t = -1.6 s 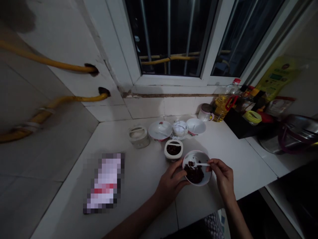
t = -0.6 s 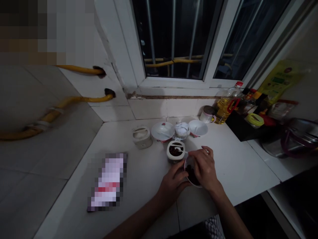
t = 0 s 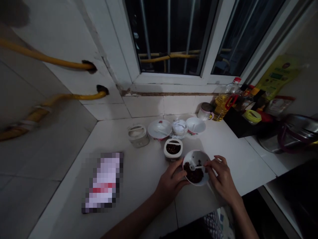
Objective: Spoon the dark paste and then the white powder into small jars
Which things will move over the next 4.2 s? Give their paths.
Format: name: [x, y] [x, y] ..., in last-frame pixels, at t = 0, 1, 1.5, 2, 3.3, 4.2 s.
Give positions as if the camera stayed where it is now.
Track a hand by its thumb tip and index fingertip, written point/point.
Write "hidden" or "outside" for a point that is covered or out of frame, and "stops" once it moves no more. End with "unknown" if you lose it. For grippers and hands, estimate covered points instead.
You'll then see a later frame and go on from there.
small white plastic spoon: [199, 167] [200, 162] [200, 159] [184, 149] [195, 170] [198, 152]
right hand: [208, 167]/[203, 167] [211, 160]/[208, 161] [211, 158]/[208, 159] [198, 157]/[189, 155] [204, 166]/[201, 169] [209, 150]/[206, 151]

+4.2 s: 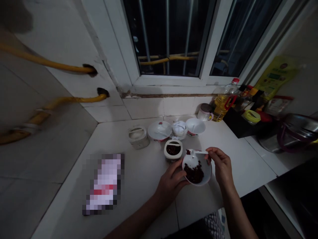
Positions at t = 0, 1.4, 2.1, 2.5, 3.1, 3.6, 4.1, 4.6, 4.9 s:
small white plastic spoon: [198, 152] [199, 168] [201, 164] [189, 147] [204, 164] [200, 166] [201, 165] [191, 148] [186, 147]
right hand: [209, 151]/[206, 152] [209, 168]/[205, 167] [211, 162]/[208, 164] [202, 150]/[197, 147] [214, 165]/[209, 164] [211, 162]/[208, 164] [212, 162]/[209, 164] [204, 149]/[200, 148] [200, 156]/[192, 152]

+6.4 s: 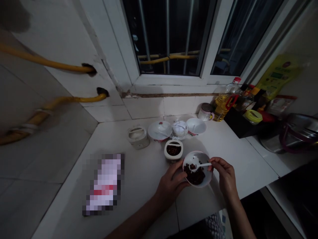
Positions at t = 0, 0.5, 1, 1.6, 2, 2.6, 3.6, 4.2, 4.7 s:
small white plastic spoon: [202, 165] [201, 162] [182, 151] [181, 150] [180, 150] [206, 163] [201, 171] stops
right hand: [212, 161]/[209, 162] [211, 159]/[209, 160] [195, 157]/[186, 156] [193, 156]/[184, 154] [192, 156]/[181, 154] [217, 167]/[210, 164] [212, 172]/[208, 170] [214, 170]/[211, 170] [214, 170]/[211, 170]

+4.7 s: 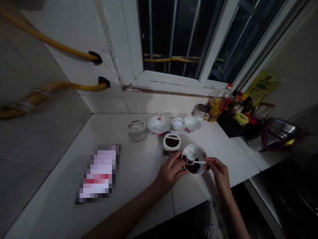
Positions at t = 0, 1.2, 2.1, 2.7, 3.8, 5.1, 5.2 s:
small white plastic spoon: [198, 162] [199, 154] [194, 160] [196, 160] [181, 142] [195, 160] [191, 161]
right hand: [208, 160]/[206, 161] [210, 153]/[207, 155] [203, 159]/[197, 159] [205, 158]/[201, 159] [191, 147]/[184, 145] [202, 159]/[198, 158] [200, 160]/[196, 159]

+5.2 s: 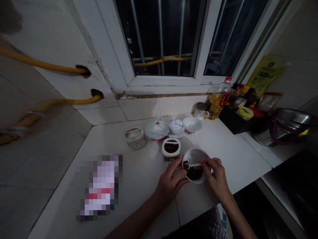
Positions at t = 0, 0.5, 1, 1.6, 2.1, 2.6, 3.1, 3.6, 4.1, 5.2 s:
small white plastic spoon: [193, 165] [198, 163] [199, 161] [199, 162] [184, 144] [203, 160] [197, 164] [198, 159] [180, 147] [194, 167]
right hand: [202, 163]/[198, 162] [208, 160]/[206, 162] [209, 159]/[207, 160] [210, 160]/[207, 160] [195, 147]/[190, 145] [212, 160]/[207, 158] [207, 161]/[205, 162] [209, 155]/[207, 157] [190, 151]/[181, 149] [204, 165]/[200, 166]

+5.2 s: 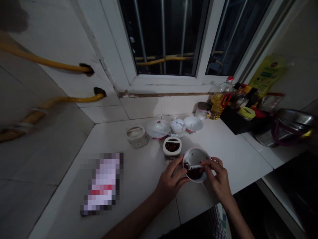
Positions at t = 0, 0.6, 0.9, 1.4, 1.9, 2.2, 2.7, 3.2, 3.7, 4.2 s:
small white plastic spoon: [194, 166] [199, 161] [199, 161] [188, 143] [201, 158] [195, 168] [199, 163] [199, 162] [200, 160] [180, 146]
right hand: [205, 165]/[201, 166] [211, 160]/[208, 161] [210, 159]/[208, 160] [201, 145]/[196, 144] [212, 158]/[207, 155] [204, 165]/[199, 166] [210, 160]/[207, 161] [210, 160]/[208, 161] [211, 159]/[209, 160] [191, 150]/[183, 148]

